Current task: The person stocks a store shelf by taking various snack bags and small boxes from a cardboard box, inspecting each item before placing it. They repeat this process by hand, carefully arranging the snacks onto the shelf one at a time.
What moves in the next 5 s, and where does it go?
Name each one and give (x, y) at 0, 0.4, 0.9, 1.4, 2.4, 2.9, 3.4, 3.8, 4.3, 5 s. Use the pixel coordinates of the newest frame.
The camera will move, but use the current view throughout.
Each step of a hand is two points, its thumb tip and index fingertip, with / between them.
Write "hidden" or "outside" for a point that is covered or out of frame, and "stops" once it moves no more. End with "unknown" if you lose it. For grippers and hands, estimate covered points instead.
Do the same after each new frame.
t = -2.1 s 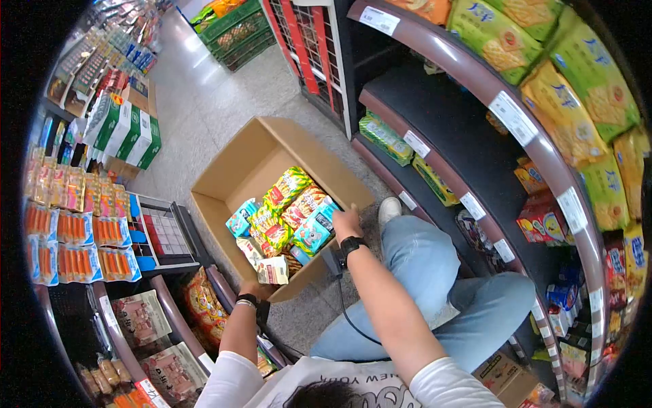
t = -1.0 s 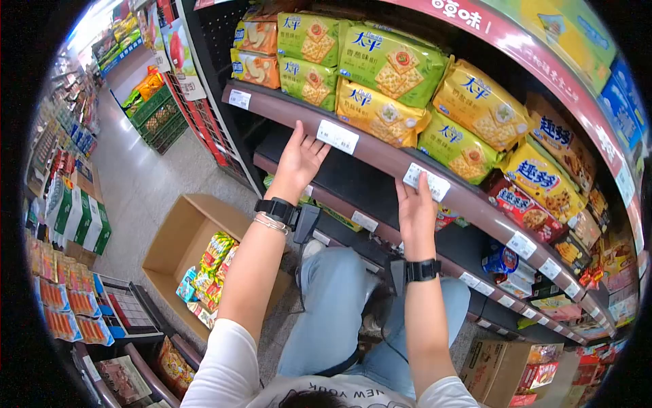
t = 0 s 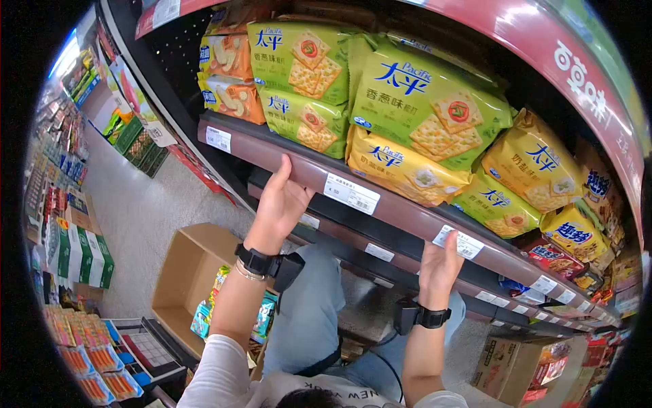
open cardboard box: (209, 291) (209, 291) (209, 291) (209, 291) (210, 289) (208, 288) (200, 273) (197, 263) stops
teal koala biscuit bag: (265, 316) (265, 316) (265, 316) (265, 316) (265, 316) (265, 316) (265, 316) (241, 278) (231, 268) (237, 253)
left hand: (283, 155)/(303, 146) (282, 155)/(304, 147) (279, 159)/(300, 152) (171, 247)/(177, 240) (187, 329)/(190, 327) (185, 328)/(190, 328) (178, 312)/(182, 312) (204, 274)/(200, 267) (217, 270)/(215, 267) (202, 256)/(201, 250)
right hand: (456, 233)/(460, 214) (460, 236)/(461, 216) (453, 238)/(451, 215) (208, 253)/(211, 243) (229, 266)/(234, 265) (247, 272)/(253, 267) (224, 237)/(232, 240) (230, 256)/(241, 255) (216, 260)/(216, 261) (225, 258)/(234, 242)

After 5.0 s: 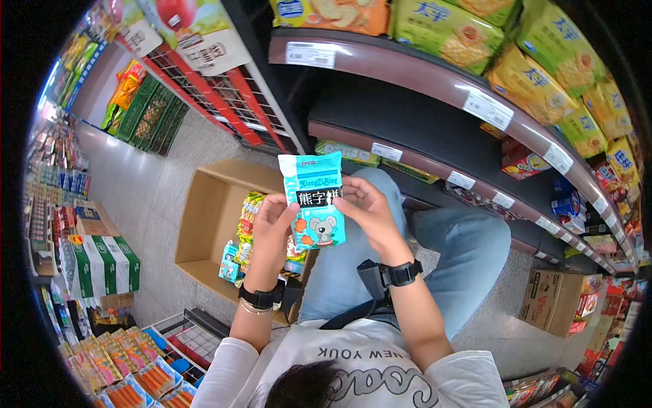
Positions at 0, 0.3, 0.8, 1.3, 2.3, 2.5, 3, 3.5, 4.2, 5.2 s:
teal koala biscuit bag: (315, 201) (389, 202) (419, 197) (419, 217) (383, 134) (374, 107) (376, 82) (378, 75) stops
green and yellow striped biscuit bag: (295, 259) (295, 259) (295, 259) (295, 259) (295, 259) (295, 259) (295, 259) (295, 259) (295, 259) (290, 238)
left hand: (296, 208)/(290, 201) (367, 203)/(362, 192) (431, 212)/(418, 190) (402, 201)/(409, 193) (373, 141)/(368, 121) (366, 118)/(369, 104) (359, 98)/(366, 84) (345, 104)/(348, 91) (284, 163)/(289, 159) (282, 244)/(282, 251)
right hand: (336, 202)/(338, 181) (406, 217)/(400, 194) (433, 226)/(435, 210) (430, 236)/(436, 211) (384, 155)/(392, 133) (376, 126)/(385, 108) (386, 82)/(395, 69) (391, 67)/(402, 56) (305, 136)/(307, 134) (294, 227)/(301, 214)

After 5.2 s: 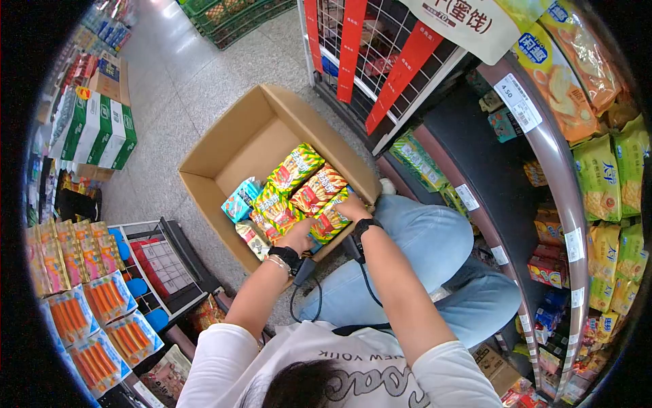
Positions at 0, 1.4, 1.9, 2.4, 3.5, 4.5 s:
green and yellow striped biscuit bag: (330, 218) (450, 221) (497, 276) (507, 274) (483, 269) (520, 257)
left hand: (319, 220)/(308, 222) (423, 244)/(421, 219) (485, 274)/(484, 263) (497, 281)/(491, 262) (478, 270)/(480, 250) (515, 247)/(514, 236)
right hand: (336, 207)/(346, 195) (458, 248)/(465, 216) (492, 296)/(496, 274) (490, 290)/(504, 274) (465, 303)/(492, 276) (504, 269)/(520, 251)

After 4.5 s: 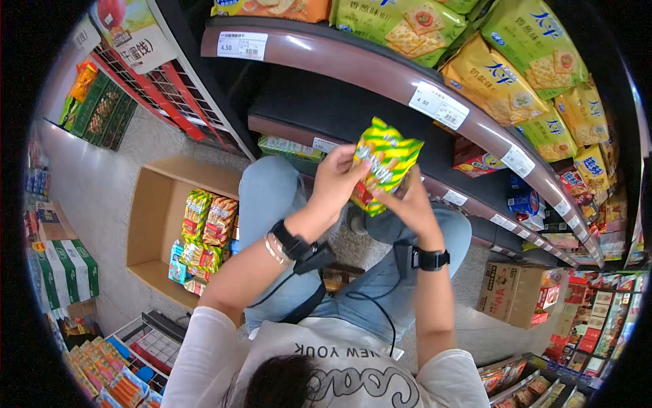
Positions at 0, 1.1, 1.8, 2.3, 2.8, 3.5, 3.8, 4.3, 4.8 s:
green and yellow striped biscuit bag: (384, 166) (393, 107) (394, 101) (395, 97) stops
green and yellow striped biscuit bag: (202, 257) (202, 257) (202, 257) (202, 257) (202, 257) (202, 257) (201, 256) (197, 259) (166, 245)
left hand: (367, 161)/(365, 150) (367, 114)/(368, 103) (358, 111)/(360, 105) (361, 115)/(361, 109) (247, 181)/(255, 166) (195, 263)/(196, 264) (198, 257)/(203, 260) (197, 262)/(200, 261) (158, 258)/(166, 246)
right hand: (376, 190)/(392, 161) (422, 100)/(428, 90) (420, 95)/(425, 88) (409, 108)/(414, 102) (265, 209)/(261, 197) (196, 246)/(196, 241) (204, 241)/(206, 237) (204, 240)/(207, 234) (167, 232)/(172, 236)

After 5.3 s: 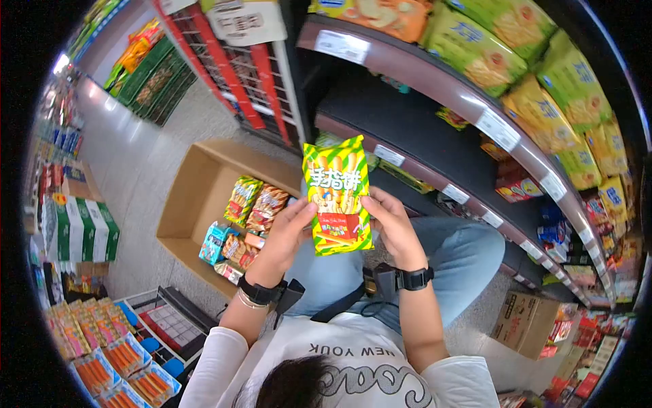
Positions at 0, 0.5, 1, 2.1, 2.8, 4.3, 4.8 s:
green and yellow striped biscuit bag: (337, 196) (413, 219) (419, 209) (417, 210) (412, 207) (451, 127) (446, 126)
left hand: (311, 205)/(322, 197) (396, 221)/(397, 214) (412, 220)/(401, 198) (407, 213)/(401, 199) (423, 231)/(403, 198) (432, 165)/(428, 150) (436, 169)/(432, 157)
right hand: (363, 199)/(353, 191) (433, 228)/(423, 217) (416, 229)/(428, 213) (421, 228)/(429, 203) (415, 231)/(431, 208) (459, 136)/(468, 123) (445, 117)/(466, 111)

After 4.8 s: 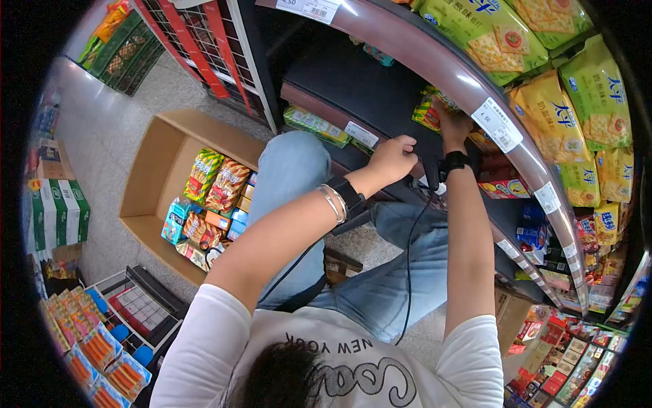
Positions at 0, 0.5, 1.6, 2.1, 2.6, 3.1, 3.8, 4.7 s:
red and yellow striped biscuit bag: (228, 185) (228, 185) (228, 185) (233, 180) (233, 188) (204, 189) (312, 182) (398, 202)
left hand: (414, 157)/(411, 142) (405, 154)/(403, 140) (191, 185)/(193, 178) (213, 190)/(207, 186) (222, 194)/(220, 193) (191, 195)/(191, 200) (288, 200)/(285, 178) (413, 255)/(406, 199)
right hand: (432, 98)/(457, 95) (438, 91)/(462, 95) (189, 187)/(193, 185) (227, 189)/(230, 191) (226, 184)/(227, 191) (207, 180)/(208, 181) (345, 207)/(342, 173) (415, 247)/(430, 224)

